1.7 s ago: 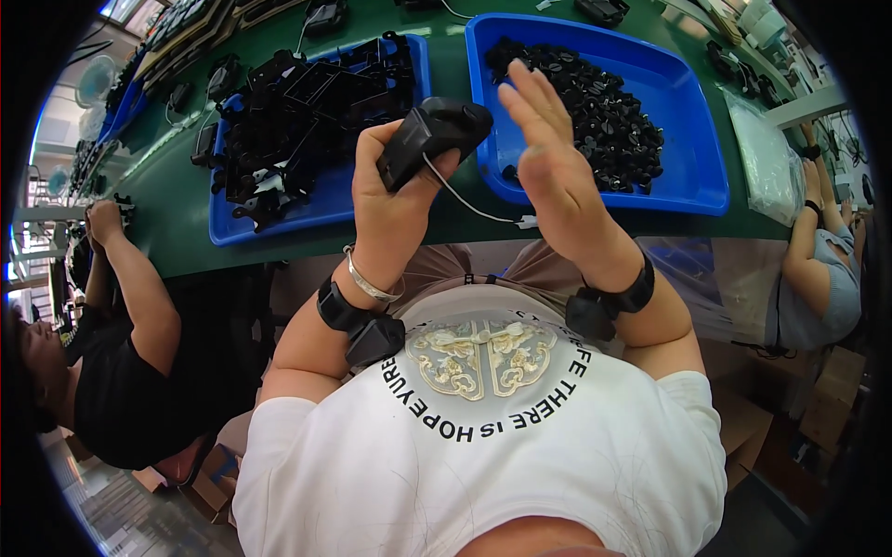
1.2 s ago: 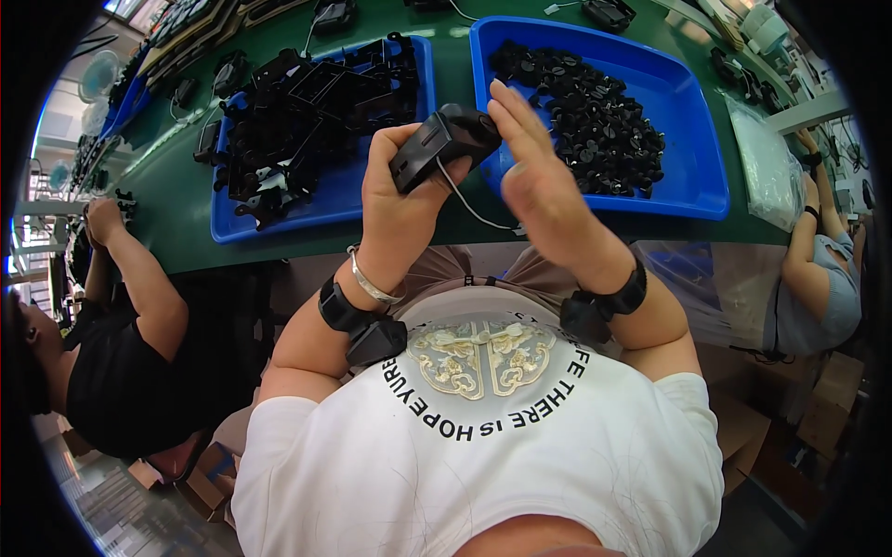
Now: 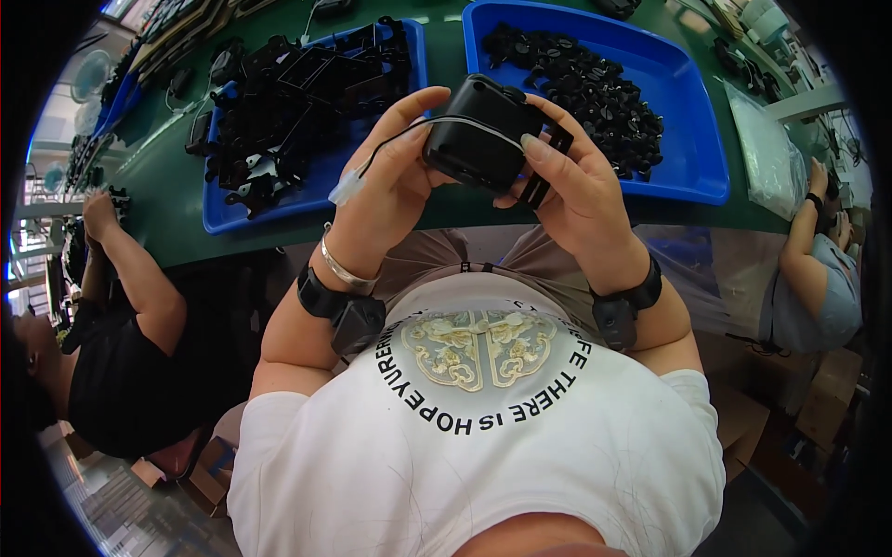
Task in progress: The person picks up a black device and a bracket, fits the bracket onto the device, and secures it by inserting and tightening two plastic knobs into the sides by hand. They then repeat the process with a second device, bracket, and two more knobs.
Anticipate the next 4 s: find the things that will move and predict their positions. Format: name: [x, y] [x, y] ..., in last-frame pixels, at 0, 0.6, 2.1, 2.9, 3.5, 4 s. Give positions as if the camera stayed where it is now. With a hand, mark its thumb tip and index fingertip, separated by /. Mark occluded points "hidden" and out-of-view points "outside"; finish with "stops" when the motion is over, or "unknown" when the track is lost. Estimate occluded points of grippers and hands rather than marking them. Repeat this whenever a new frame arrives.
black device with cable and bracket: [482, 134] [484, 155] [543, 38] outside stops
left hand: [426, 123]/[439, 89] [429, 135]/[451, 107] [466, 129]/[472, 80] [504, 170]/[522, 129] [514, 176]/[520, 138] [489, 141]/[495, 88]
right hand: [534, 148]/[512, 101] [538, 142]/[516, 108] [590, 27]/[566, 12] outside outside outside

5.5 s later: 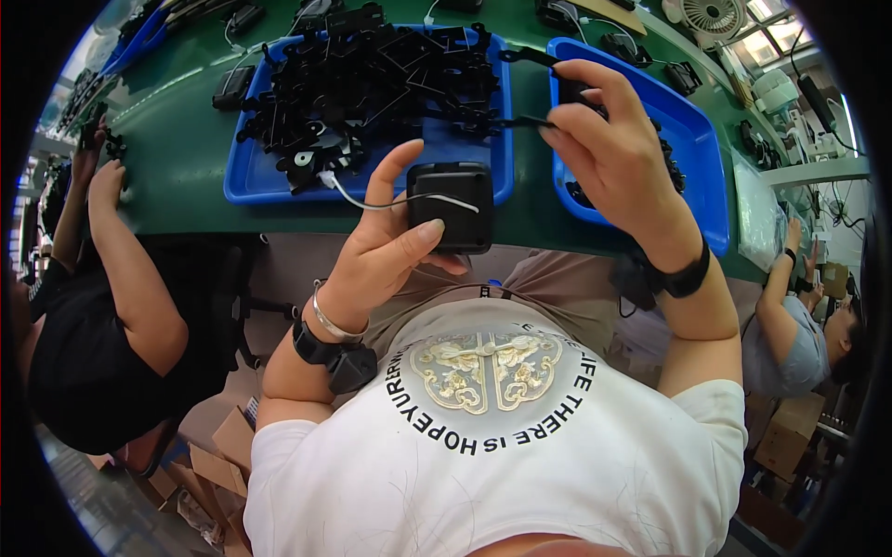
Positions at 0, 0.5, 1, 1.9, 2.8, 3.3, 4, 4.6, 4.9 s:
black device with cable: [450, 206] [454, 197] [461, 203] [475, 218] [455, 174] [470, 201] [465, 210] [470, 214] [471, 218]
black U-shaped bracket: [564, 92] [558, 221] [550, 226] [531, 265] [461, 234] [474, 269] [474, 272] [475, 278] [475, 280]
black plastic screw knob: hidden hidden hidden hidden hidden [567, 99] [546, 220] [531, 227] [529, 226]
left hand: [436, 227]/[415, 142] [453, 230]/[408, 124] [449, 215]/[433, 139] [467, 258]/[447, 141] [437, 171]/[434, 135] [472, 219]/[468, 152] [489, 233]/[466, 164] [497, 242]/[473, 170] [496, 249]/[475, 172]
right hand: [550, 134]/[558, 126] [537, 258]/[544, 220] [537, 258]/[550, 194] [509, 269]/[530, 227] [583, 110]/[590, 97] [567, 120]/[569, 109] [554, 229]/[552, 202] [533, 235]/[536, 215] [530, 240]/[535, 221]

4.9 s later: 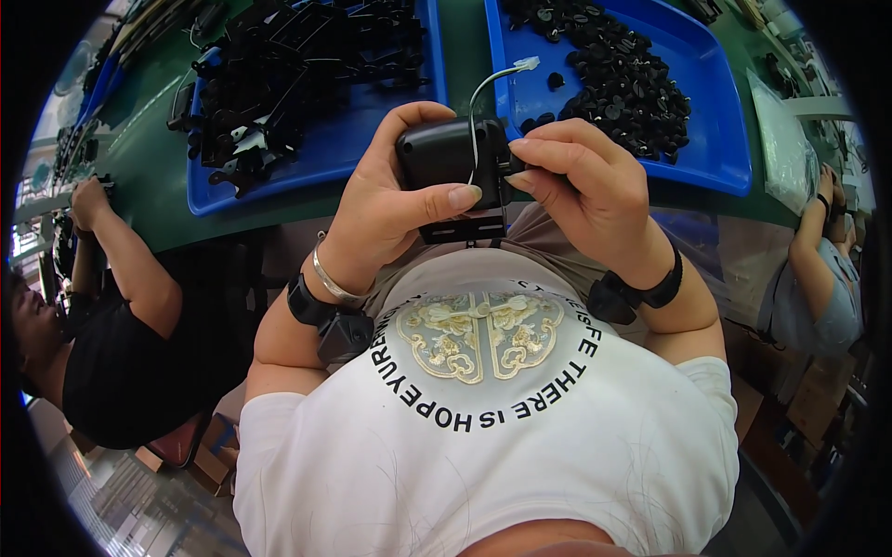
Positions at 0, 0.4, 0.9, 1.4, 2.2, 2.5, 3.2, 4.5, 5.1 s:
black device with cable: [450, 163] [460, 163] [457, 151] [460, 143] [464, 144] [465, 142] [439, 119] [424, 98] [410, 88]
black U-shaped bracket: [464, 230] [471, 232] [470, 220] [476, 213] [480, 214] [483, 212] [471, 181] [468, 148] [461, 133]
black plastic screw knob: [517, 163] [528, 167] [525, 161] [527, 155] [530, 137] [530, 136] [504, 110] [487, 85] [467, 76]
left hand: [480, 193]/[451, 114] [498, 202]/[457, 111] [495, 183]/[453, 108] [499, 175]/[457, 101] [503, 175]/[459, 102] [504, 178]/[461, 102] [474, 133]/[429, 80] [447, 115]/[398, 76] [445, 108]/[390, 70]
right hand: [522, 179]/[521, 156] [521, 169]/[530, 160] [528, 169]/[530, 146] [526, 168]/[534, 138] [524, 149]/[535, 138] [528, 144]/[538, 141] [535, 196]/[507, 99] [522, 153]/[501, 61] [528, 148]/[496, 60]

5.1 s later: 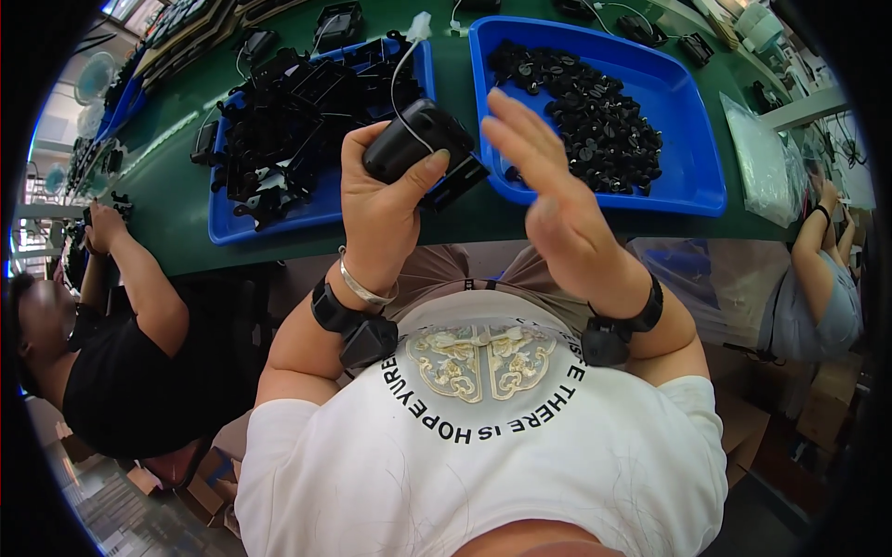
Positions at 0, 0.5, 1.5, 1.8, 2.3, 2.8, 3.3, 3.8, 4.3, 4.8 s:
black device with cable: [414, 145] [419, 148] [434, 150] [462, 184] [459, 171] [459, 177] [462, 200] [470, 252] [476, 230] [471, 209]
black U-shaped bracket: [457, 184] [463, 188] [469, 201] [510, 218] [498, 193] [520, 177] [495, 233] [448, 206] [443, 176] [441, 161]
black plastic screw knob: [461, 134] [468, 139] [483, 146] [483, 156] [475, 148] [460, 141] hidden hidden hidden hidden
black plastic screw knob: hidden hidden hidden hidden hidden hidden hidden hidden [541, 117] [518, 201]
left hand: [443, 162]/[397, 129] [449, 165]/[402, 133] [450, 164]/[410, 129] [471, 186]/[447, 149] [483, 189]/[450, 149] [461, 175]/[445, 141] [469, 223]/[455, 144] [459, 235]/[463, 200] [444, 218]/[463, 183] [446, 198]/[454, 165]
right hand: [510, 192]/[484, 120] [513, 215]/[469, 134] [492, 178]/[489, 127] [504, 177]/[498, 146] [502, 164]/[491, 144] [518, 179]/[512, 132] [494, 165]/[486, 142] [520, 142]/[514, 123] [547, 125]/[534, 112] [516, 216]/[519, 185]

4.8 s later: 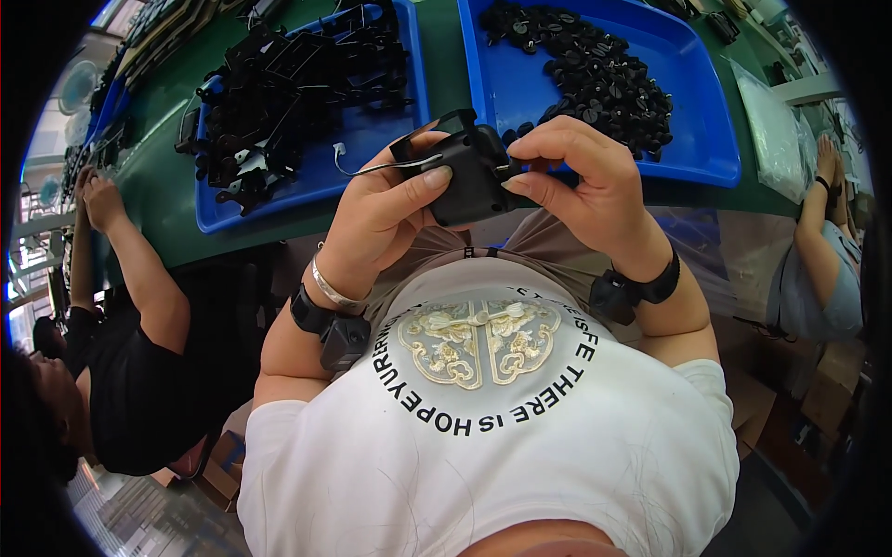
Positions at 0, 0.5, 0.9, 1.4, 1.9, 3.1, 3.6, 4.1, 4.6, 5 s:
black device with cable: [466, 178] [457, 165] [459, 157] [451, 151] [470, 155] [439, 111] [431, 102] [423, 109] [420, 106] [437, 102]
black U-shaped bracket: [431, 128] [453, 128] [447, 121] [441, 118] [463, 129] [405, 95] [397, 90] [388, 99] [390, 94] [402, 90]
black plastic screw knob: [516, 168] [524, 154] [519, 141] [522, 147] [527, 140] [490, 94] [484, 81] [478, 84] [468, 80] [491, 80]
left hand: [436, 167]/[446, 131] [481, 179]/[450, 117] [481, 168]/[444, 114] [478, 162]/[443, 109] [495, 178]/[464, 121] [446, 119]/[417, 89] [445, 109]/[412, 78] [445, 114]/[410, 84] [449, 113]/[417, 83] [454, 111]/[422, 84]
right hand: [515, 185]/[517, 151] [510, 173]/[526, 165] [522, 152]/[527, 148] [520, 151]/[523, 139] [522, 126]/[508, 124] [516, 188]/[499, 96] [522, 144]/[489, 66] [523, 171]/[489, 68] [516, 192]/[486, 78] [516, 184]/[496, 65]

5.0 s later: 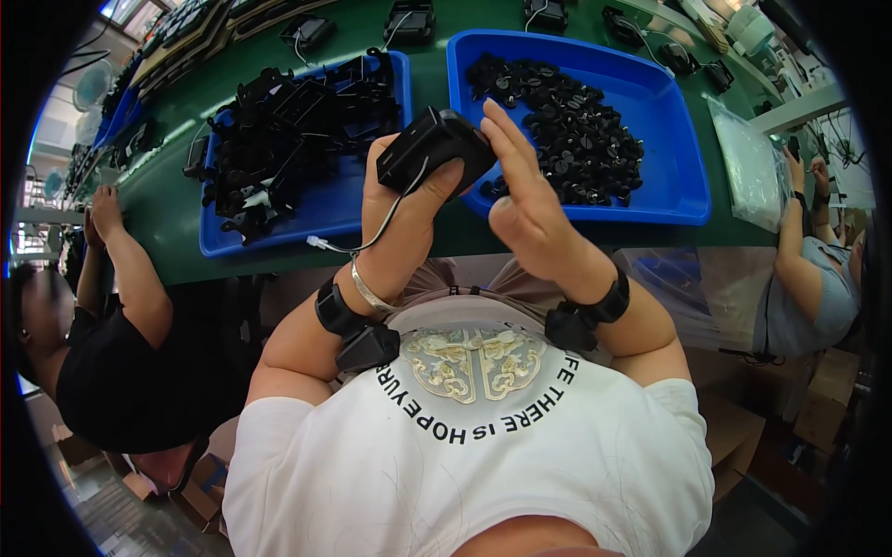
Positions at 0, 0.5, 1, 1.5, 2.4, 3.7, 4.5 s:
black device with cable: [436, 156] [424, 151] [471, 193] [477, 191] [496, 187] [488, 192] [485, 180]
black U-shaped bracket: [407, 143] [406, 137] [465, 135] [479, 130] [502, 124] [490, 135] [493, 117]
black plastic screw knob: [484, 139] [466, 137] [516, 178] [524, 176] [545, 177] [539, 179] [535, 171]
left hand: [451, 164]/[423, 139] [451, 160]/[419, 132] [471, 192]/[461, 146] [432, 171]/[445, 137] [445, 183]/[446, 131] [436, 179]/[446, 136] [423, 151]/[460, 157]
right hand: [502, 229]/[488, 125] [513, 237]/[491, 137] [517, 190]/[504, 133] [524, 193]/[516, 139] unknown

